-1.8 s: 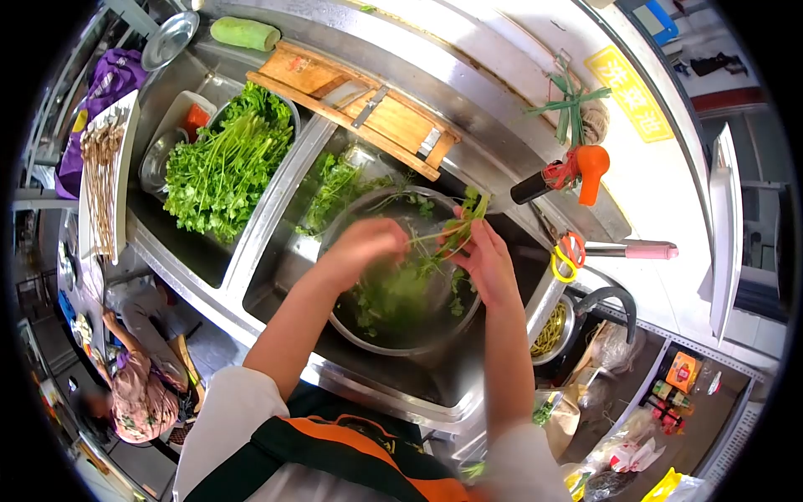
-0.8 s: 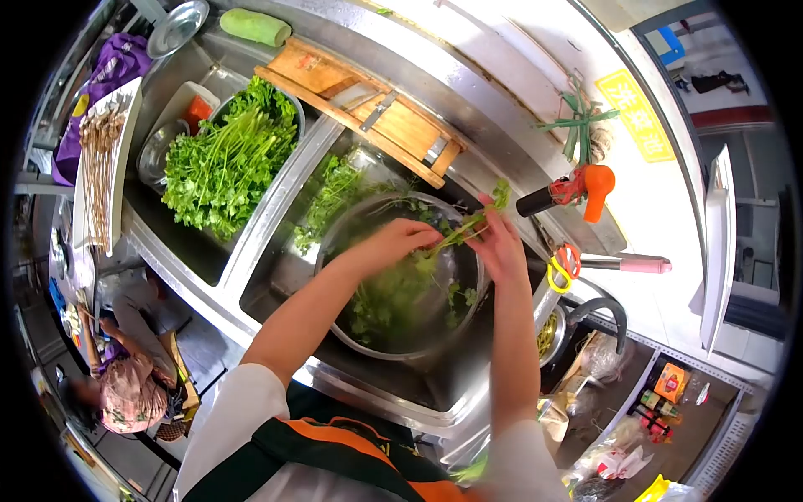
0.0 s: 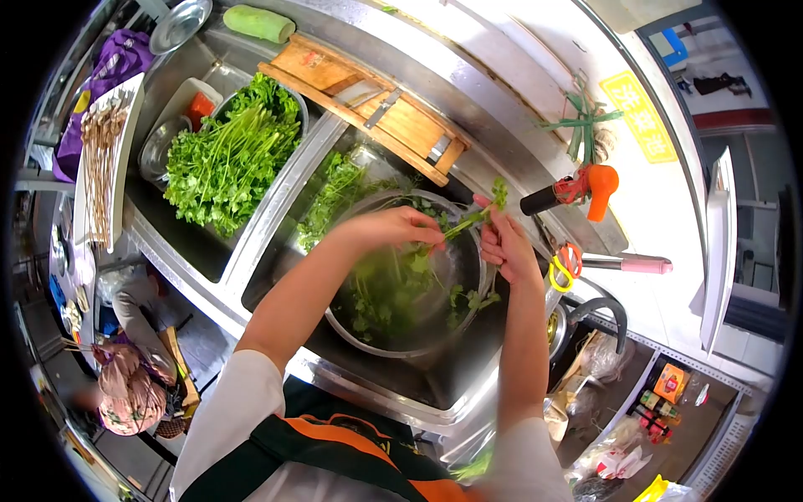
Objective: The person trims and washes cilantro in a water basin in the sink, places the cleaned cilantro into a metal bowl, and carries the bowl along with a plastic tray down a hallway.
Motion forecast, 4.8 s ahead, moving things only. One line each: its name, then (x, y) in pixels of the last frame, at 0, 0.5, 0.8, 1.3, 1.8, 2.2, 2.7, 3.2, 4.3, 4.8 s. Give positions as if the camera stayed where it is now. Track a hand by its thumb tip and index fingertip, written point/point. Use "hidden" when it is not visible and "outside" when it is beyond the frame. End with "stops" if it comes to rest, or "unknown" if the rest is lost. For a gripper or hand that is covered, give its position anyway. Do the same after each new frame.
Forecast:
bunch of cilantro: (462, 226) (445, 238) (349, 233) (366, 259) (451, 224) (477, 229) (468, 220) (461, 221) (461, 209) (401, 176)
left hand: (442, 239)/(442, 248) (427, 226)/(432, 212) (339, 191)/(357, 199) (362, 240)/(381, 241) (463, 236)/(461, 221) (492, 241)/(487, 231) (485, 219)/(481, 223) (479, 206)/(467, 218) (480, 210)/(475, 210) (419, 191)/(423, 177)
right hand: (496, 210)/(478, 200) (461, 217)/(447, 222) (393, 270)/(389, 264) (419, 259)/(421, 255) (474, 244)/(481, 234) (494, 222)/(492, 213) (498, 215)/(493, 208) (539, 199)/(528, 192) (530, 204)/(524, 200) (499, 238)/(499, 236)

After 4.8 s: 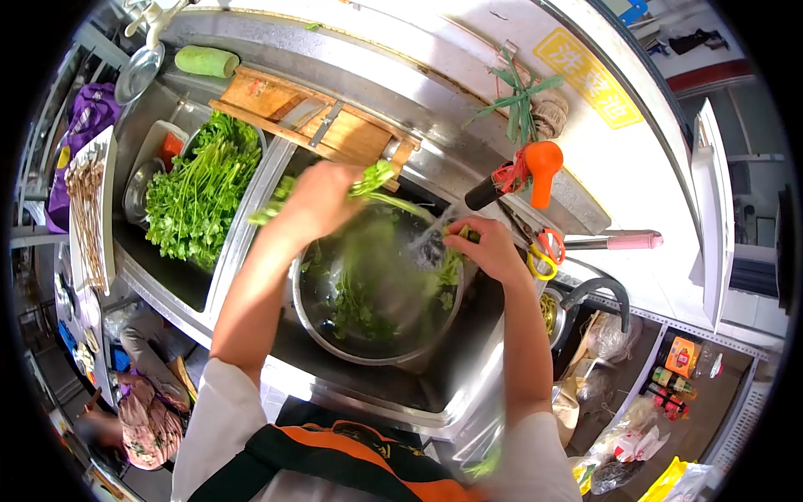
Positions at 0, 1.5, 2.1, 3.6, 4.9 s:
bunch of cilantro: (339, 191) (327, 239) (296, 266) (329, 237) (312, 266)
left hand: (358, 203)/(360, 188) (350, 237)/(361, 226) (319, 255)/(322, 247) (363, 227)/(353, 221) (332, 254)/(325, 225)
right hand: (451, 237)/(453, 235) (398, 218)/(393, 215) (396, 260)/(383, 249) (446, 247)/(421, 243) (351, 217)/(352, 184)

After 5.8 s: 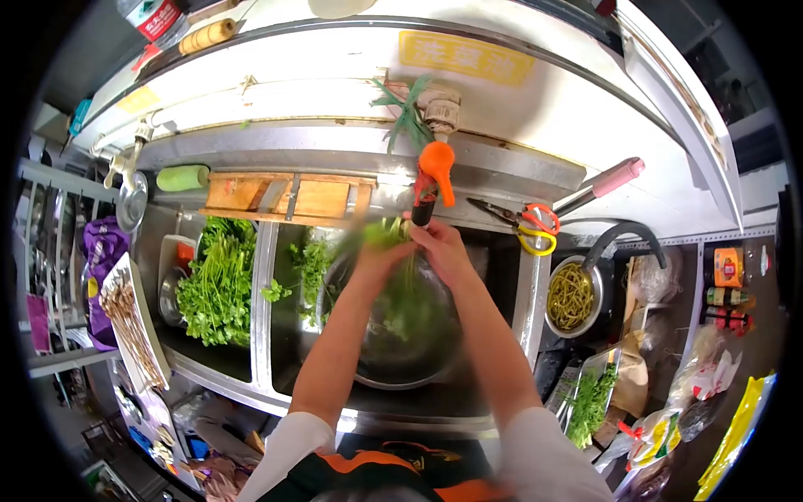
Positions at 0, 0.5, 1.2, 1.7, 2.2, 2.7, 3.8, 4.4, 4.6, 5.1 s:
left hand: (413, 241)/(408, 239) (414, 256)/(407, 246) (420, 255)/(414, 245) (428, 255)/(421, 247) (413, 251)/(408, 247) (403, 250)/(398, 245) (415, 260)/(411, 246) (407, 251)/(402, 218) (380, 243)/(384, 225) (403, 273)/(385, 215)
right hand: (416, 225)/(407, 219) (421, 226)/(411, 230) (424, 237)/(417, 225) (418, 228)/(418, 234) (411, 228)/(414, 223) (421, 254)/(423, 247) (417, 241)/(410, 233) (431, 218)/(416, 214) (427, 219)/(413, 215) (420, 222)/(408, 215)

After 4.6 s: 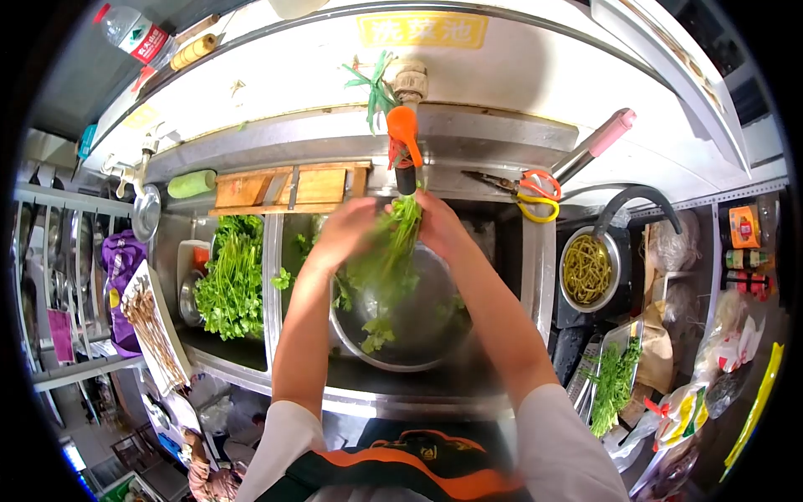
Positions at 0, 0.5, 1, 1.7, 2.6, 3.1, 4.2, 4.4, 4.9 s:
bunch of cilantro: (397, 238) (401, 241) (398, 235) (387, 232) (388, 228) (396, 219) (406, 234) (427, 234) (435, 233)
single cilantro sprig: hidden hidden hidden (447, 305) (447, 305) (447, 305) (453, 276) (469, 309) (628, 374)
left hand: (373, 218)/(377, 201) (397, 246)/(376, 192) (406, 242)/(410, 227) (398, 227)/(402, 219) (397, 214)/(403, 210) (414, 203)/(415, 190) (413, 199)/(419, 196) (434, 186)/(439, 200) (429, 194)/(428, 199)
right hand: (417, 191)/(404, 189) (409, 194)/(398, 189) (397, 191)/(380, 192) (428, 222)/(427, 219) (436, 224)/(437, 221) (445, 268)/(450, 255) (455, 277)/(448, 276) (473, 311)/(467, 312) (637, 391)/(644, 383)

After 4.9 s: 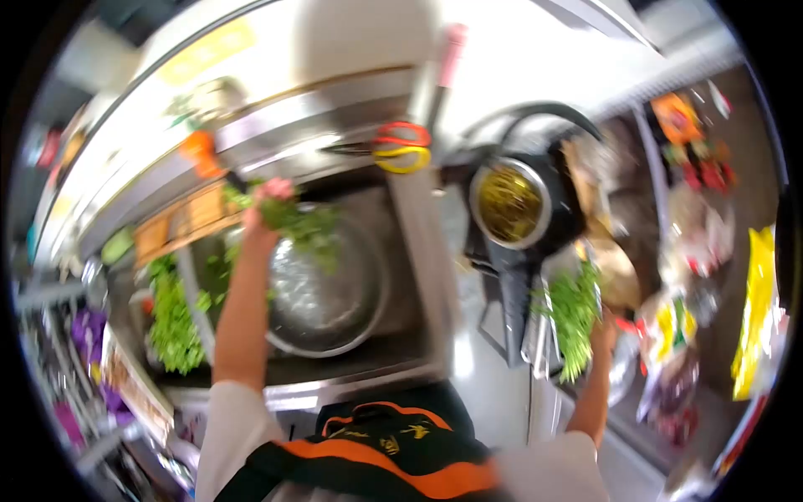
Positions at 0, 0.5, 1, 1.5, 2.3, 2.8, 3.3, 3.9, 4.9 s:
bunch of cilantro: (289, 220) (237, 251) (174, 317) (209, 303) (125, 327) (164, 330) (167, 332) hidden hidden
left hand: (266, 187)/(271, 191) (200, 238)/(211, 223) (145, 330)/(146, 285) (218, 309)/(223, 299) (126, 321)/(130, 322) (158, 313)/(146, 310) (250, 296)/(229, 274) (256, 315)/(255, 311) (252, 248)/(242, 227)
right hand: (595, 317)/(600, 307) (487, 234)/(481, 215) (216, 317)/(210, 312) (181, 232)/(172, 233) (270, 246)/(279, 232) (278, 231)/(270, 214) (220, 259)/(228, 246) (186, 166)/(214, 172) (265, 280)/(272, 276)

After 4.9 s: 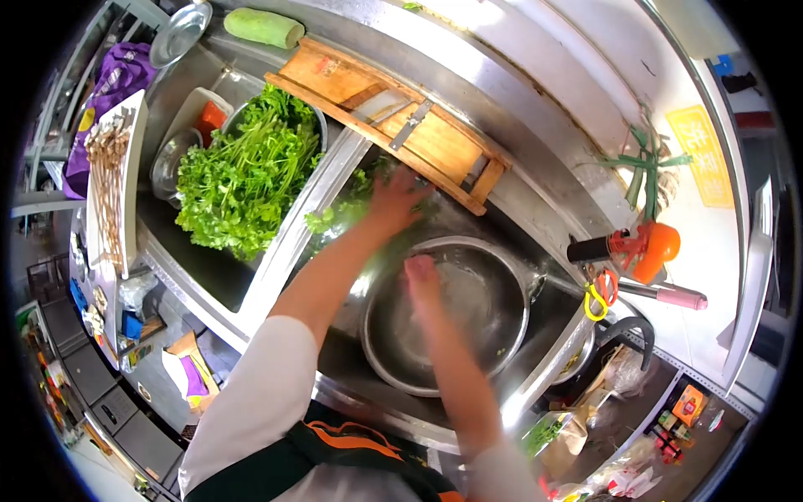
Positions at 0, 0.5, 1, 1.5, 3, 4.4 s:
cilantro trimmings: (364, 198) (332, 257) (322, 293) (380, 322) (357, 294) (314, 325)
left hand: (418, 217)/(430, 188) (358, 297)/(376, 266) (323, 338)/(333, 321) (382, 319)/(397, 300) (367, 267)/(364, 270) (330, 313)/(332, 296)
right hand: (404, 263)/(409, 261) (393, 293)/(394, 293) (409, 324)/(410, 324) (438, 337)/(437, 333) (461, 225)/(462, 224) (510, 327)/(524, 321)

